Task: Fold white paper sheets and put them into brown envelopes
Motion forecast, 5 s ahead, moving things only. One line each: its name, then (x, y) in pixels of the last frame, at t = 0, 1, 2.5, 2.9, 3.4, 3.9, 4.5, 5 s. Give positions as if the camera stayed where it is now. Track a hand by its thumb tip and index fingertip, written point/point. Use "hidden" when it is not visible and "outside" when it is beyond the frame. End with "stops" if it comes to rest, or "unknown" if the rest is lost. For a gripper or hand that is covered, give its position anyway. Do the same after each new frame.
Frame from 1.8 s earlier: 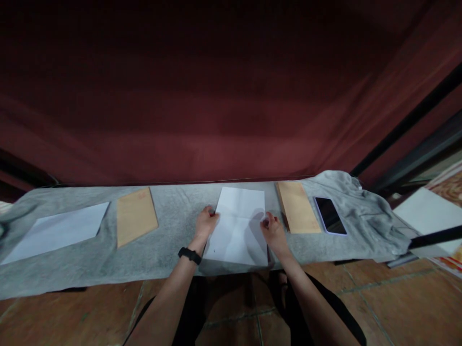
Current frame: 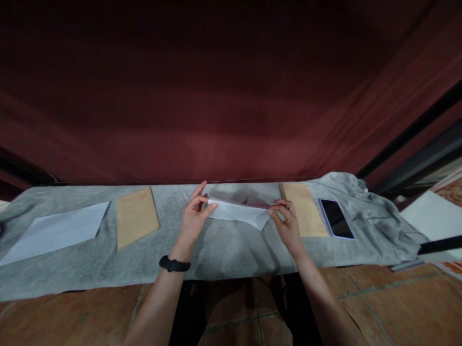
white paper sheet: (240, 210) (241, 233) (241, 233) (241, 232) (240, 233) (242, 237) (235, 214) (250, 210)
left hand: (216, 203)/(210, 206) (222, 243)/(227, 238) (237, 238)/(237, 221) (234, 237)/(231, 221) (221, 227)/(215, 215) (222, 230)/(220, 229) (226, 236)/(223, 231) (211, 214)/(214, 203)
right hand: (271, 211)/(268, 210) (268, 246)/(258, 244) (250, 239)/(251, 222) (251, 238)/(252, 222) (262, 232)/(265, 220) (268, 227)/(267, 215) (258, 233)/(248, 221) (271, 219)/(264, 216)

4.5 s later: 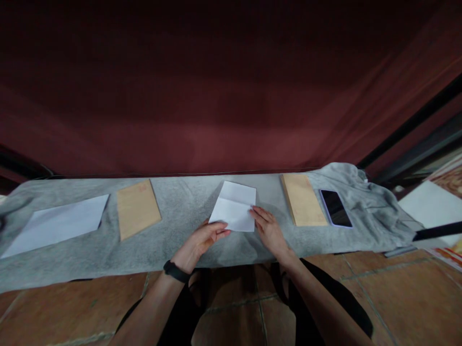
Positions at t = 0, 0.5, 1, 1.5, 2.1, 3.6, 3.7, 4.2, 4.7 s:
white paper sheet: (235, 205) (251, 200) (245, 218) (243, 223) (244, 225) (244, 213) stops
left hand: (227, 226)/(224, 221) (212, 205)/(214, 194) (234, 220)/(232, 213) (229, 225)/(228, 219) (228, 237)/(234, 222) (228, 216)/(226, 207) (228, 217)/(227, 208) (233, 220)/(239, 212) (256, 232)/(255, 214)
right hand: (258, 223)/(249, 211) (271, 210)/(265, 206) (263, 212)/(263, 204) (251, 222)/(250, 210) (267, 240)/(253, 227) (261, 219)/(262, 220) (261, 220)/(263, 219) (260, 224)/(253, 211) (261, 226)/(255, 211)

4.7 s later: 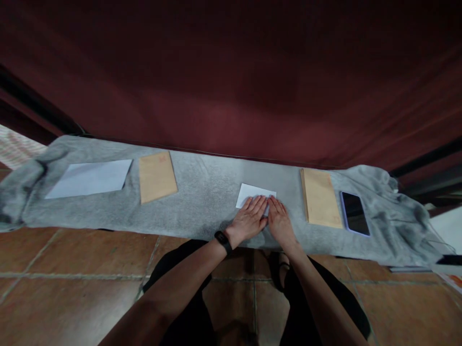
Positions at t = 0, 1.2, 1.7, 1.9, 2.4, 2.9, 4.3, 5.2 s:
white paper sheet: (256, 199) (257, 199) (258, 199) (258, 199) (271, 186) (261, 194) (254, 199) (254, 200)
left hand: (266, 220)/(267, 203) (256, 207)/(254, 194) (257, 208)/(254, 192) (258, 207)/(255, 190) (248, 185)/(248, 176) (249, 194)/(235, 175) (256, 203)/(259, 190) (241, 197)/(235, 184)
right hand: (272, 215)/(268, 200) (268, 210)/(271, 197) (270, 208)/(274, 193) (271, 207)/(269, 199) (281, 199)/(281, 200) (280, 206)/(283, 208) (257, 196)/(254, 188) (270, 198)/(276, 187)

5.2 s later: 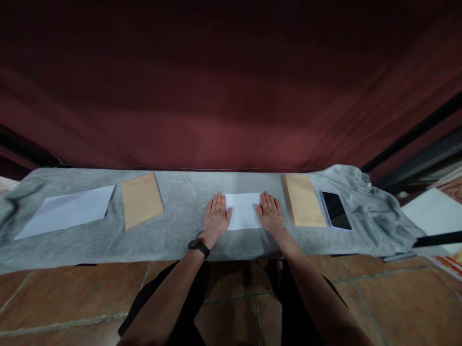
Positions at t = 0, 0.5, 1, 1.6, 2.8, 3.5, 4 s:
white paper sheet: (243, 210) (242, 211) (242, 211) (243, 210) (243, 212) (245, 210) (249, 187)
left hand: (229, 210)/(222, 198) (249, 221)/(252, 206) (242, 217)/(236, 203) (237, 216)/(231, 202) (243, 221)/(239, 205) (243, 220)/(238, 205) unknown
right hand: (257, 206)/(263, 195) (242, 211)/(241, 201) (251, 212)/(254, 199) (261, 211)/(263, 199) (261, 210)/(268, 198) (264, 210)/(267, 215) (267, 214)/(261, 211)

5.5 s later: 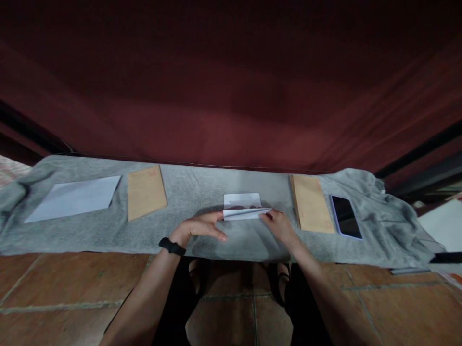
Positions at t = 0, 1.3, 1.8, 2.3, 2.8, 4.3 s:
white paper sheet: (244, 208) (242, 208) (246, 196) (243, 208) (244, 202) (239, 218)
left hand: (228, 238)/(239, 221) (230, 209)/(227, 196) (233, 195)/(231, 189) (237, 212)/(232, 211) (237, 210)/(231, 211) (231, 214)/(227, 220)
right hand: (262, 216)/(259, 216) (240, 222)/(244, 208) (254, 204)/(249, 201) (257, 206)/(259, 209) (247, 213)/(245, 211) (241, 222)/(241, 206)

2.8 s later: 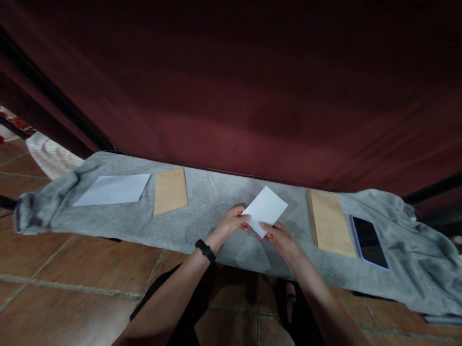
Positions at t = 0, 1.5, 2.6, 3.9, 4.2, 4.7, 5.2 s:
white paper sheet: (264, 210) (258, 225) hidden (278, 218) stops
brown envelope: (170, 190) (170, 190) (169, 190) (243, 219) (250, 216) (249, 222) (251, 220)
left hand: (254, 217)/(248, 218) (246, 221)/(242, 226) (168, 216)/(176, 212) (242, 244)/(260, 210) (251, 236)/(267, 206) (252, 239)/(266, 211) (257, 239)/(264, 206)
right hand: (264, 222)/(261, 220) (256, 230)/(257, 214) unknown

